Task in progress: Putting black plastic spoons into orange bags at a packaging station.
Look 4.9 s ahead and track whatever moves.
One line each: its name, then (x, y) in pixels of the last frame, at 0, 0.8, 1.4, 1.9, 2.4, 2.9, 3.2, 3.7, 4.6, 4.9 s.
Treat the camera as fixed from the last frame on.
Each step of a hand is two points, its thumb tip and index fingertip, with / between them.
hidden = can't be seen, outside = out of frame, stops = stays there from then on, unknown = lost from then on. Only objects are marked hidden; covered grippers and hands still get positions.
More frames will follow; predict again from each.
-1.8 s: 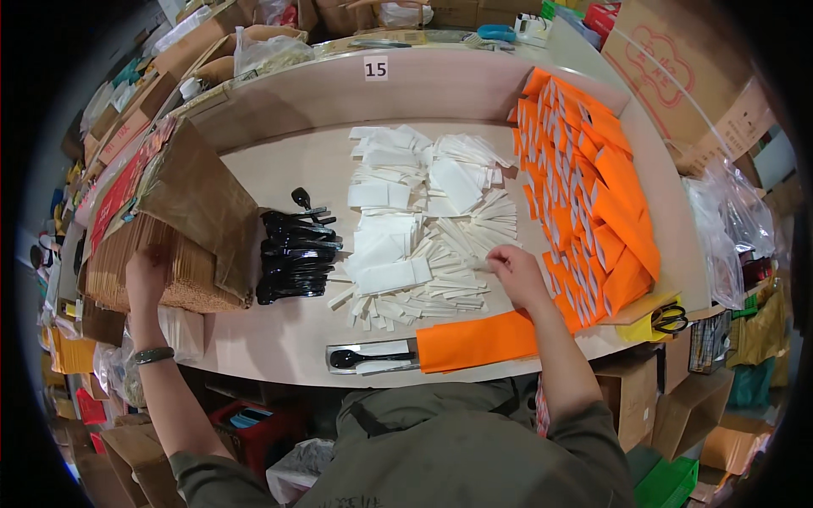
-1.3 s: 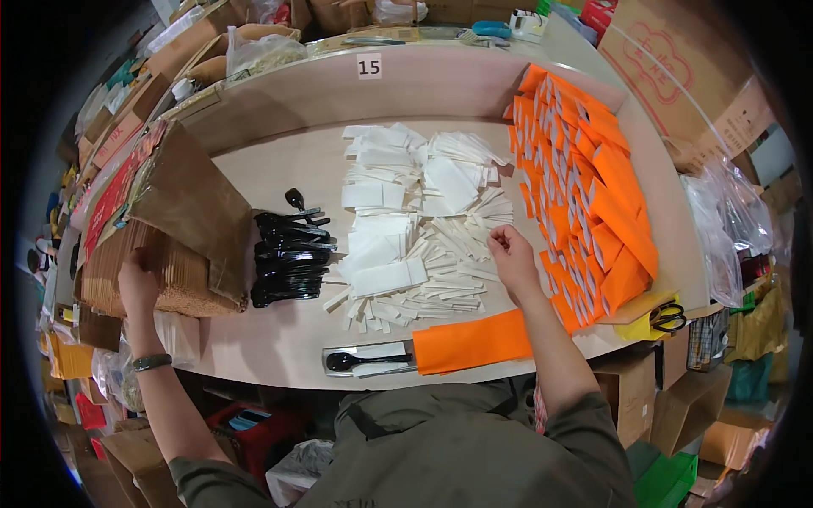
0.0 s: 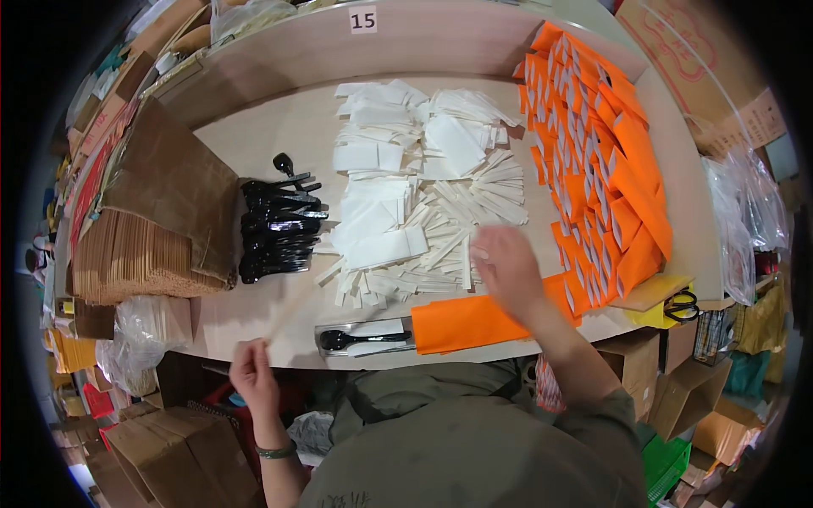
metal scoop tray: (370, 337) (370, 337) (378, 324) (382, 321) (403, 338) (376, 303) (460, 312) (408, 270) (375, 328) (375, 328)
orange bag: (475, 323) (497, 318) (487, 323) (484, 321) (494, 321) (633, 190) (620, 201) (620, 201) hidden hidden
orange bag: hidden hidden hidden hidden hidden (513, 317) (532, 307) (501, 284) (482, 319) (482, 319)
black plastic spoon: (354, 339) (378, 331) (379, 321) (387, 321) hidden hidden hidden hidden hidden hidden
wooden chopsticks: (287, 314) (390, 328) (392, 312) (390, 309) hidden hidden hidden hidden hidden hidden
left hand: (256, 346)/(261, 346) (365, 333)/(349, 328) (384, 317)/(378, 302) (376, 312)/(361, 300) (396, 346)/(385, 312) (384, 347)/(375, 327) (425, 349)/(435, 323) (353, 325)/(340, 310) (343, 323)/(337, 298) (302, 312)/(299, 292)
right hand: (476, 265)/(477, 247) (423, 355)/(406, 340) (423, 353)/(428, 334) (423, 354)/(425, 333) (421, 355)/(417, 337) (558, 213)/(562, 198) (444, 340)/(440, 321) (413, 286)/(418, 284) (518, 260)/(526, 257) (510, 243)/(515, 236)

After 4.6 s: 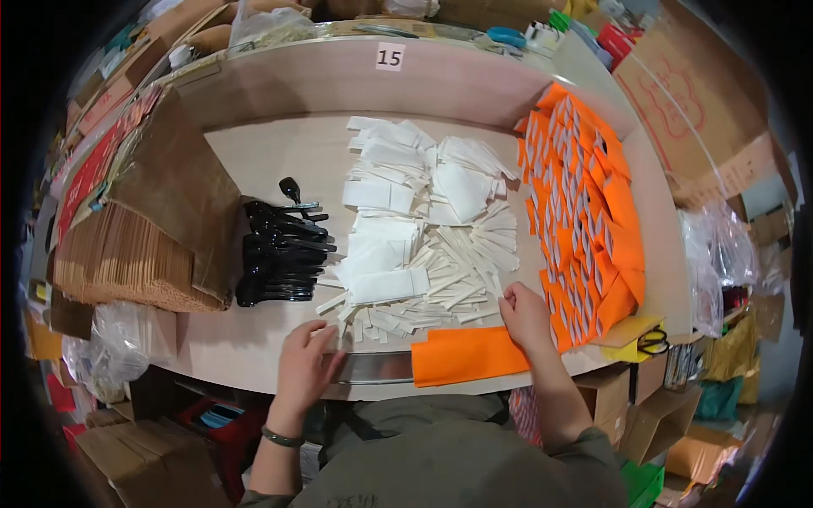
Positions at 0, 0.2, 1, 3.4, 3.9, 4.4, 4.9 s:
orange bag: (473, 358) (473, 358) (473, 358) (486, 345) (489, 348) (485, 354) (467, 363)
black plastic spoon: hidden hidden (296, 291) (357, 358) stops
wooden chopsticks: hidden hidden hidden hidden hidden (344, 362) (368, 345)
white folded napkin: hidden hidden (407, 260) (372, 350) stops
small white paper packet: (498, 286) (499, 275) (419, 249) hidden hidden hidden hidden
left hand: (337, 354)/(333, 330) (293, 341)/(292, 321) (291, 296)/(287, 288) (128, 226)/(122, 209) (110, 240)/(109, 233) (279, 371)/(282, 365) (351, 348)/(335, 337)
right hand: (502, 300)/(509, 298) (499, 285)/(503, 279) (422, 258)/(426, 256) (379, 365)/(368, 352) (399, 380)/(381, 364) (412, 378)/(393, 366) (403, 383)/(398, 354)

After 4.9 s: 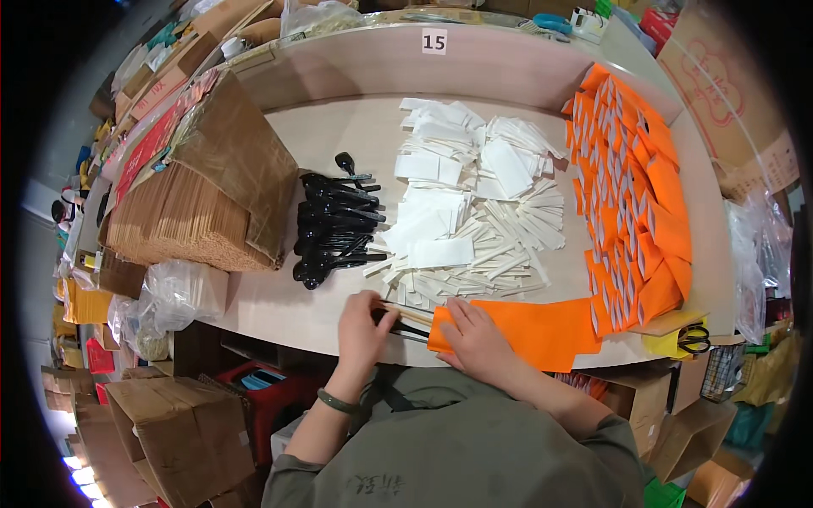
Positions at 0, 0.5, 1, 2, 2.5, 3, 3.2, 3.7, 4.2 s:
metal scoop tray: (409, 323) (411, 340) (518, 348) (420, 339) (403, 337) stops
orange bag: (506, 334) (496, 357) (668, 278) (668, 278) hidden hidden hidden hidden hidden
orange bag: hidden (537, 323) (536, 325) (517, 334) (517, 334) (517, 334) (517, 334) (517, 334) (528, 328)
black plastic spoon: hidden hidden hidden hidden (349, 268) (360, 270) (344, 297) (382, 317) (395, 338)
white folded napkin: hidden hidden hidden (444, 253) (437, 253) (437, 252) (430, 250) (397, 340) (414, 334)
left hand: (397, 315)/(383, 303) (412, 346)/(408, 312) (465, 383)/(472, 353) (394, 336)/(388, 304) (348, 270)/(348, 265) (350, 284)/(351, 276) (341, 309)/(341, 300) (370, 324)/(370, 319) (385, 341)/(384, 338)
right hand: (443, 354)/(442, 323) (442, 355)/(435, 345) (491, 350)/(498, 331) (507, 256)/(505, 251) (466, 249)/(468, 247) (467, 250)/(470, 244) (457, 265)/(463, 262) (425, 343)/(429, 340) (456, 354)/(455, 335)

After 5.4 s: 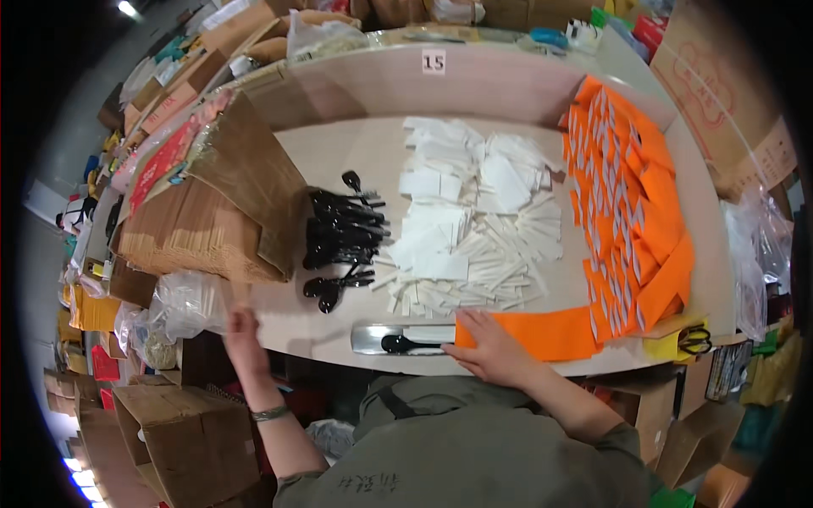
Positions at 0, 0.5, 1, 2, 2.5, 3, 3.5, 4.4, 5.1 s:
metal scoop tray: (408, 339) (408, 339) (405, 333) (460, 323) (433, 355) (418, 346) stops
orange bag: (528, 335) (519, 347) (523, 349) (663, 298) (663, 298) hidden hidden hidden hidden
orange bag: hidden hidden hidden (544, 341) (529, 343) (520, 340) (520, 340) (532, 339) (538, 333)
black plastic spoon: hidden hidden hidden hidden hidden (347, 287) (354, 282) (420, 352) (411, 346)
wooden chopsticks: (238, 273) (423, 343) hidden hidden hidden hidden hidden hidden hidden
white folded napkin: (441, 265) (441, 265) (441, 265) (441, 265) (441, 265) (441, 265) (437, 268) (424, 342) (430, 338)
left hand: (245, 309)/(250, 305) (398, 341)/(390, 331) (443, 353)/(438, 327) (438, 371)/(430, 350) (407, 377)/(417, 337) (365, 329)/(359, 308) (357, 294)/(354, 285) (406, 357)/(411, 347) (238, 224)/(234, 221)
right hand: (461, 361)/(446, 346) (454, 371)/(439, 351) (458, 369)/(457, 348) (473, 355)/(492, 344) (464, 347)/(473, 348) (530, 284)/(528, 275) (464, 273)/(469, 271) (468, 356)/(461, 341) (473, 369)/(464, 356)

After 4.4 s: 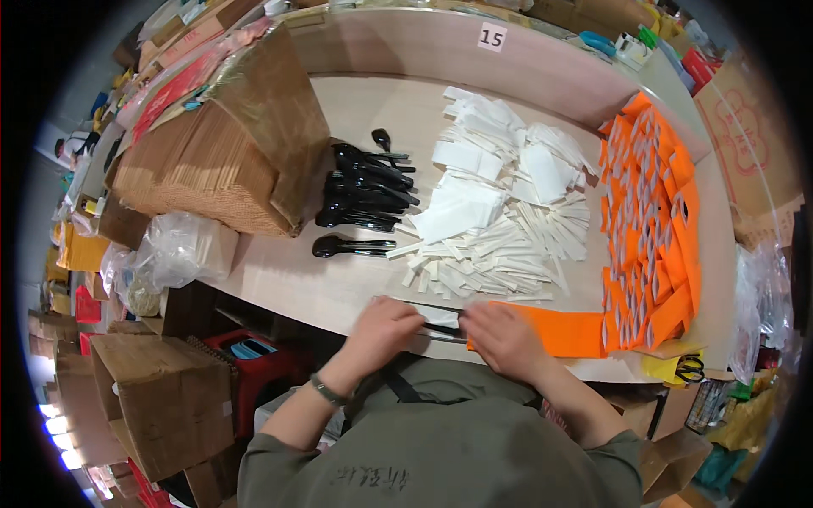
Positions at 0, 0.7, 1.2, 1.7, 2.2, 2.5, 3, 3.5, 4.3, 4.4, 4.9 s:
metal scoop tray: (434, 321) (434, 321) (434, 321) (426, 313) (439, 325) (448, 305) (439, 303) (436, 296) (452, 291) (481, 307) (447, 303)
orange bag: (541, 331) (546, 326) (538, 325) (528, 340) (528, 336) (620, 311) (644, 287) (671, 254) (686, 270) hidden hidden
wooden chopsticks: hidden hidden (403, 304) (425, 302) hidden hidden hidden hidden hidden hidden hidden
left hand: (413, 330)/(421, 320) (254, 162)/(249, 158) (336, 301)/(341, 299) (396, 301)/(381, 288) (440, 336)/(430, 302) (409, 311)/(403, 293) (415, 339)/(393, 322) (418, 337)/(394, 318) (444, 349)/(435, 330) (466, 363)/(464, 336) (419, 342)/(410, 310)
right hand: (479, 338)/(474, 322) (479, 352)/(472, 337) (473, 341)/(456, 328) (460, 349)/(460, 321) (452, 346)/(453, 334) (508, 317)/(521, 312) (687, 253)/(691, 257) (710, 209)/(706, 221) (684, 239)/(688, 245) (606, 312)/(613, 303) (485, 337)/(502, 331)

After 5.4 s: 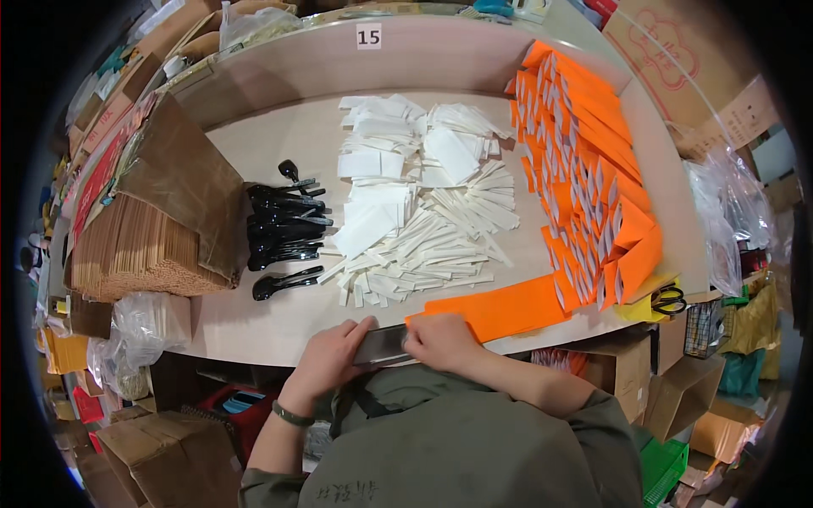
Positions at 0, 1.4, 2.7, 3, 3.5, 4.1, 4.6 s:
metal scoop tray: (384, 344) (372, 331) stops
black plastic spoon: (282, 284) (302, 273) (362, 337) (362, 337) (362, 337) (370, 343) hidden
wooden chopsticks: hidden hidden hidden hidden (138, 243) (373, 328) hidden
white folded napkin: hidden (370, 336) (384, 327) (384, 327) (384, 327) hidden hidden
left hand: (370, 371)/(371, 325) (305, 284)/(298, 278) (170, 233)/(164, 235) (169, 228)/(161, 227) (142, 282)/(142, 279) (358, 335)/(343, 325) (386, 349)/(359, 306)
right hand: (418, 329)/(427, 331) (392, 337)/(395, 330) (417, 352)/(402, 337) (423, 352)/(402, 338) (430, 353)/(411, 338) (412, 357)/(393, 333) (412, 349)/(403, 331)

